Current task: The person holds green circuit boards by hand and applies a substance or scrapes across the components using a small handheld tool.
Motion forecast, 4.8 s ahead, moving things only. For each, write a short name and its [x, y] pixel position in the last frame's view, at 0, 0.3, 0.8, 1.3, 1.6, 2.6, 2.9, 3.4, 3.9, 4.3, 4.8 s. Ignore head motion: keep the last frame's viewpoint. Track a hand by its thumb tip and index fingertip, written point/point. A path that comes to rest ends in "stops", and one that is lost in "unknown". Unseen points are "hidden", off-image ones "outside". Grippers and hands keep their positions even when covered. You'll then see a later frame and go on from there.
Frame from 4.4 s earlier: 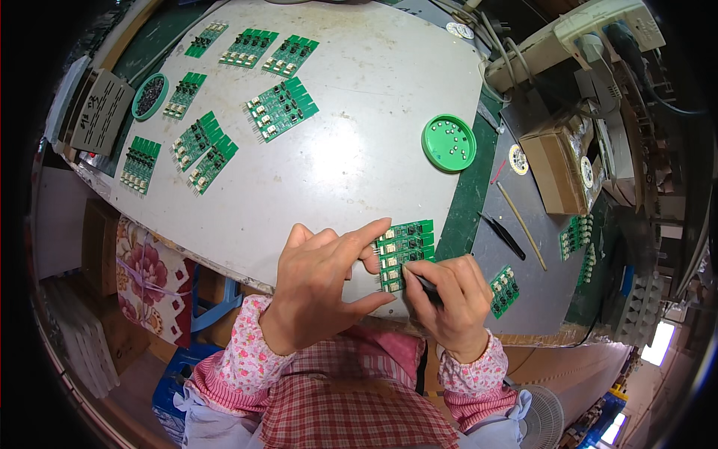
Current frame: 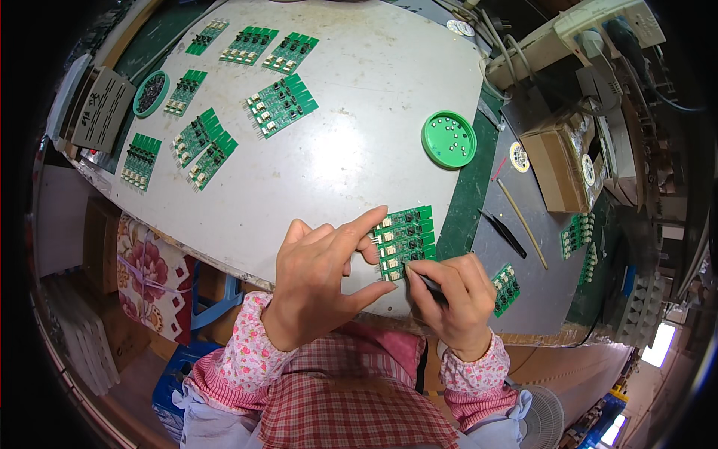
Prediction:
small gray scraper blade: [432, 286] [443, 286] [431, 286] [429, 286] [427, 286] [428, 289] [429, 289] [426, 290] [427, 290] [427, 291] [451, 273]

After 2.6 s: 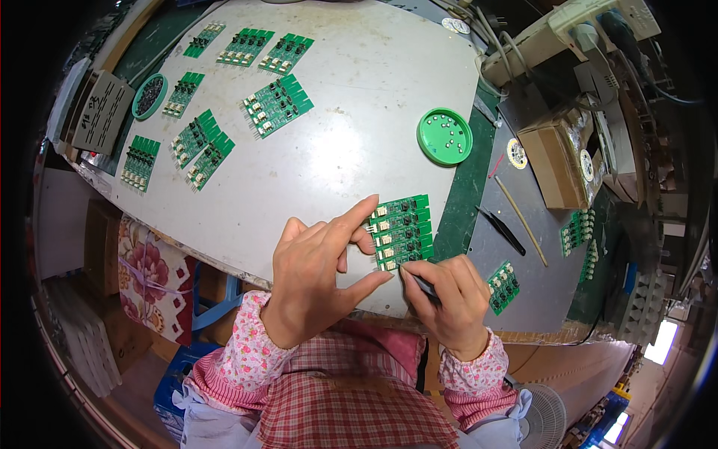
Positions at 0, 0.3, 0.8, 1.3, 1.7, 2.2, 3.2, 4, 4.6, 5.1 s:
small gray scraper blade: [426, 287] [427, 287] [424, 288] [425, 287] [426, 288] [449, 270] [455, 264] [449, 251] [452, 254] [447, 241]

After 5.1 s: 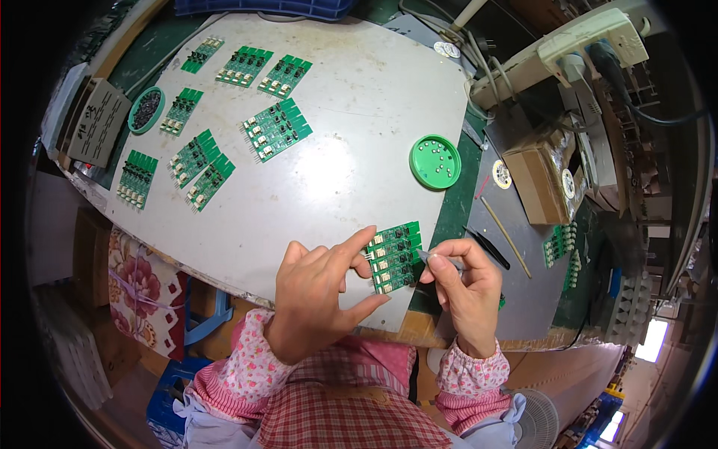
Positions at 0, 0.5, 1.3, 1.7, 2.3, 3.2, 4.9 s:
small gray scraper blade: [438, 259] [428, 259] [420, 265] [421, 265] [423, 264] hidden [428, 287]
right hand: [427, 261]/[425, 254] [410, 258]/[415, 247] [401, 262]/[408, 252] unknown

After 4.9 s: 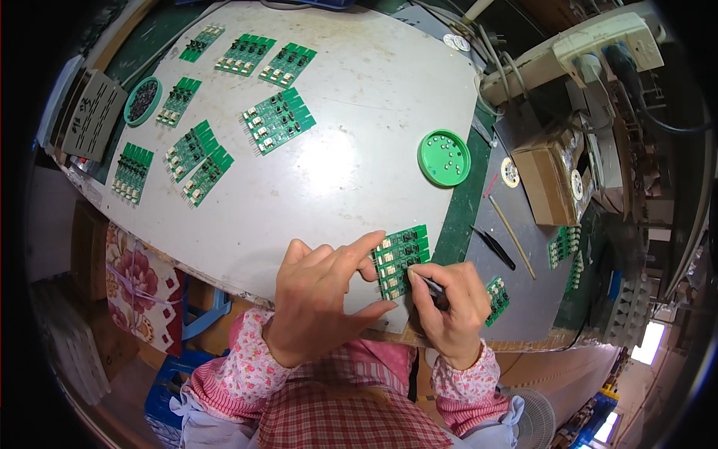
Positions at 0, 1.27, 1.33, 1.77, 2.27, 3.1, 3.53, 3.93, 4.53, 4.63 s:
small gray scraper blade: [433, 287] [435, 296] [432, 297] [425, 297] [424, 297] [427, 306] [426, 306] [432, 306] [454, 287] [462, 284]
right hand: [412, 278]/[418, 266] [414, 286]/[420, 276] [413, 288]/[419, 278] [406, 287]/[412, 276] [405, 286]/[412, 276] [408, 294]/[413, 285] [407, 294]/[413, 285] [410, 298]/[418, 288] [457, 293]/[457, 281] [461, 291]/[460, 280]

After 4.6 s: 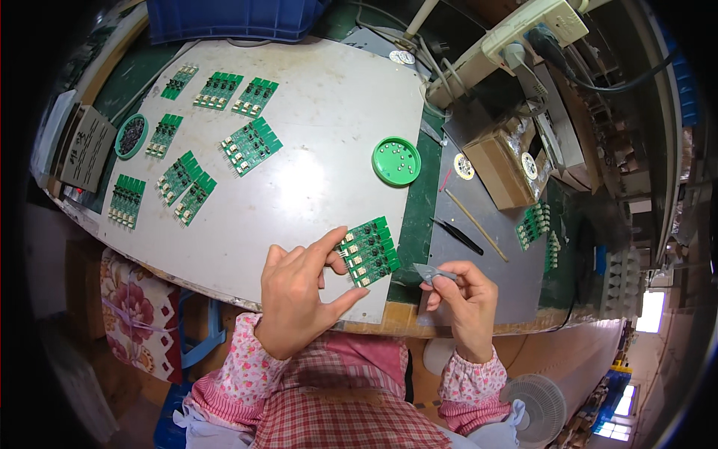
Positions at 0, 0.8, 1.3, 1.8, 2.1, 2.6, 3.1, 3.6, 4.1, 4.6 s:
small gray scraper blade: [432, 274] [437, 283] [446, 313] [470, 314] [467, 299] [441, 315] [435, 314] [438, 329] [426, 327] [429, 316]
left hand: [358, 295]/[343, 229] [408, 317]/[410, 303] [437, 335]/[440, 334] [458, 335]/[460, 336] [446, 321]/[453, 313] [429, 340]/[435, 314] [420, 339]/[424, 312] [422, 334]/[422, 321] [421, 336]/[418, 318] [413, 332]/[413, 309]
right hand: [432, 280]/[430, 270] [444, 291]/[432, 252] [441, 328]/[426, 298] [456, 323]/[442, 306] [455, 312]/[438, 296] [449, 322]/[422, 328] [432, 329]/[435, 321] [441, 337]/[426, 309] [433, 335]/[427, 315] [430, 321]/[430, 307]

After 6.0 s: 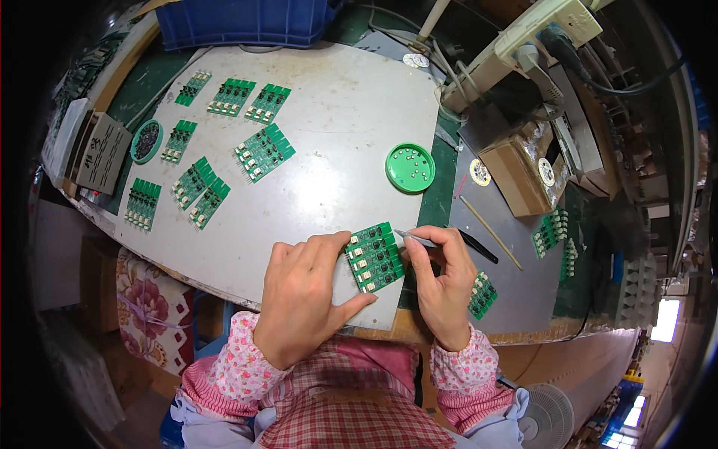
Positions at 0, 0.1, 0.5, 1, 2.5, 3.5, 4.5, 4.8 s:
small gray scraper blade: [415, 239] [414, 237] [414, 240] [402, 252] [401, 258] stops
right hand: [404, 245]/[409, 235] [406, 242]/[412, 232] [404, 244]/[411, 234] [393, 256]/[397, 245] [391, 258]/[393, 249] stops

